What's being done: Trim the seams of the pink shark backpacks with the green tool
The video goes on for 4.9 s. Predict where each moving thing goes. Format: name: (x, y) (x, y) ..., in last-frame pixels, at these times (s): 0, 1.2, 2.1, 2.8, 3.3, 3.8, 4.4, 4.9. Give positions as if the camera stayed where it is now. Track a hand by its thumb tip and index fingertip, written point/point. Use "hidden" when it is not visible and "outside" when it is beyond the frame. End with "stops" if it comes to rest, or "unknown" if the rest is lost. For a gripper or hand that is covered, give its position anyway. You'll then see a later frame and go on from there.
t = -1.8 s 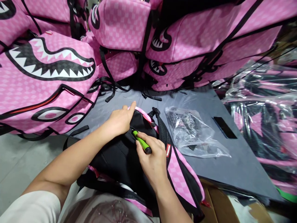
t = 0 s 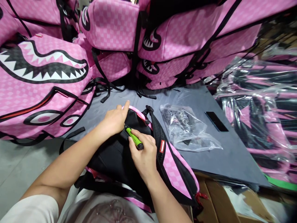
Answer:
green trimming tool: (135, 138) (197, 145) (210, 149) (192, 153) (209, 146) (211, 145) (194, 149) (137, 136)
pink shark backpack: (132, 161) (139, 161) (140, 164) (139, 164) (139, 163) (139, 163) (141, 168) (132, 169)
small black and pink card: hidden hidden (198, 143) (187, 141) (195, 142) (197, 140) (165, 134) (129, 132)
left hand: (122, 122)/(128, 101) (123, 120)/(127, 100) (123, 120)/(127, 100) (123, 121)/(127, 100) (123, 121)/(127, 100) (123, 121)/(127, 100) (123, 124)/(128, 101) (117, 133)/(116, 108)
right hand: (131, 137)/(130, 131) (196, 142)/(196, 140) (205, 148)/(204, 148) (193, 135)/(192, 136) (200, 140)/(202, 143) (204, 140)/(206, 142) (179, 141)/(175, 141) (142, 137)/(137, 138)

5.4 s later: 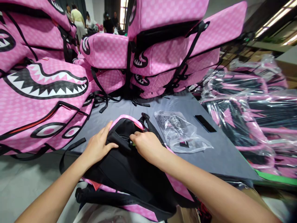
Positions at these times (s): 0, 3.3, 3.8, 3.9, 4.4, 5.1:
green trimming tool: (131, 143) hidden hidden hidden (141, 164) (151, 140)
pink shark backpack: (132, 168) (91, 10) stops
pink shark backpack: (45, 102) (29, 110) outside (31, 52) (120, 160) (118, 151)
left hand: (115, 142)/(112, 121) (67, 117)/(62, 97) unknown

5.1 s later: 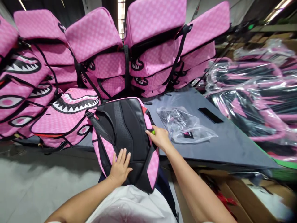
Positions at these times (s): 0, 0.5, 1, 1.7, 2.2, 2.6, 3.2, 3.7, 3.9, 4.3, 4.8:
green trimming tool: (153, 132) (157, 140) (169, 138) (164, 133) (156, 133) (157, 132) (154, 129) (155, 128) (153, 129) (156, 129) (157, 128)
pink shark backpack: (124, 142) (129, 146) (130, 142) (127, 136) stops
left hand: (132, 170)/(130, 156) (154, 131)/(146, 126) (141, 124)/(136, 116) (142, 133)/(141, 129) (142, 133)/(140, 132) stops
right hand: (148, 132)/(151, 132) (153, 137)/(154, 135) (162, 132)/(163, 130) (156, 129)/(156, 132) (149, 129)/(150, 132) (149, 128)/(149, 132) stops

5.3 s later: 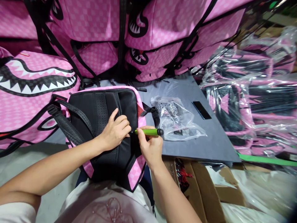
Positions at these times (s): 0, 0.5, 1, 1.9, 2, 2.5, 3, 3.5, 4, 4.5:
green trimming tool: (149, 132) (148, 131) (152, 133) (168, 181) (164, 175) (144, 173) (145, 162) (147, 156) (149, 144) (148, 142)
pink shark backpack: (108, 134) (107, 135) (108, 135) (140, 187) (139, 181) (131, 173) (131, 166) (127, 163) (124, 163) (128, 162)
left hand: (130, 132)/(128, 131) (129, 132)/(127, 131) (128, 131)/(126, 128) (138, 139)/(139, 133) (132, 132)/(142, 115) (130, 127)/(145, 102) (127, 134)/(155, 103) (131, 127)/(148, 102) (125, 125)/(142, 98) (124, 125)/(135, 96)
right hand: (140, 128)/(139, 130) (139, 128)/(138, 131) (142, 130)/(141, 131) (158, 168)/(154, 162) (155, 165)/(153, 160) (136, 160)/(132, 162) (137, 150)/(135, 148) (141, 146)/(140, 145) (139, 145)/(139, 138) (143, 143)/(137, 142)

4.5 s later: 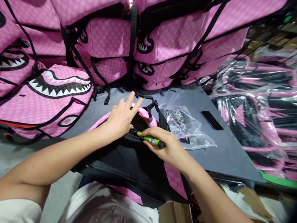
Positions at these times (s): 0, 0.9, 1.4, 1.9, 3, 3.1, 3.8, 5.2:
green trimming tool: (150, 139) (150, 139) (146, 137) (147, 139) (145, 139) (146, 140) (142, 141) (119, 141)
pink shark backpack: (132, 158) (133, 157) (130, 157) (131, 156) (130, 156) (131, 157) (141, 164) (132, 163)
left hand: (130, 126)/(141, 100) (130, 125)/(141, 101) (130, 125)/(141, 101) (131, 124)/(141, 101) (131, 124)/(140, 101) (131, 125)/(141, 101) (121, 125)/(143, 100) (105, 125)/(119, 98)
right hand: (146, 141)/(140, 138) (146, 138)/(138, 139) (145, 138)/(137, 138) (142, 139)/(139, 135) (139, 138)/(140, 136) (139, 138)/(139, 136) (136, 139)/(136, 135) (116, 142)/(112, 136)

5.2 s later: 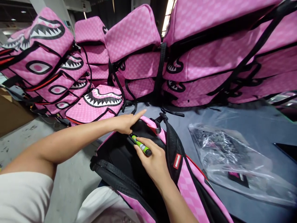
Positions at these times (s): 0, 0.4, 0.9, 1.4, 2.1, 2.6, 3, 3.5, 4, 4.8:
green trimming tool: (141, 146) (144, 142) (144, 141) (145, 141) (144, 139) (148, 140) (145, 137) (146, 139) (145, 138) (143, 135)
pink shark backpack: (151, 173) (152, 167) (152, 165) (152, 165) (151, 165) (153, 166) (153, 164) (154, 164) (153, 162) (144, 161)
left hand: (129, 131)/(145, 111) (132, 129)/(146, 111) (133, 129)/(147, 111) (133, 129)/(147, 111) (134, 128)/(148, 111) (136, 128)/(149, 111) stops
right hand: (137, 146)/(135, 140) (140, 142)/(137, 136) (141, 141)/(138, 134) (143, 142)/(141, 135) (143, 141)/(139, 134) (145, 140)/(141, 132) (143, 139)/(141, 132) (144, 138)/(141, 132) (144, 138)/(141, 132) (139, 136)/(139, 131)

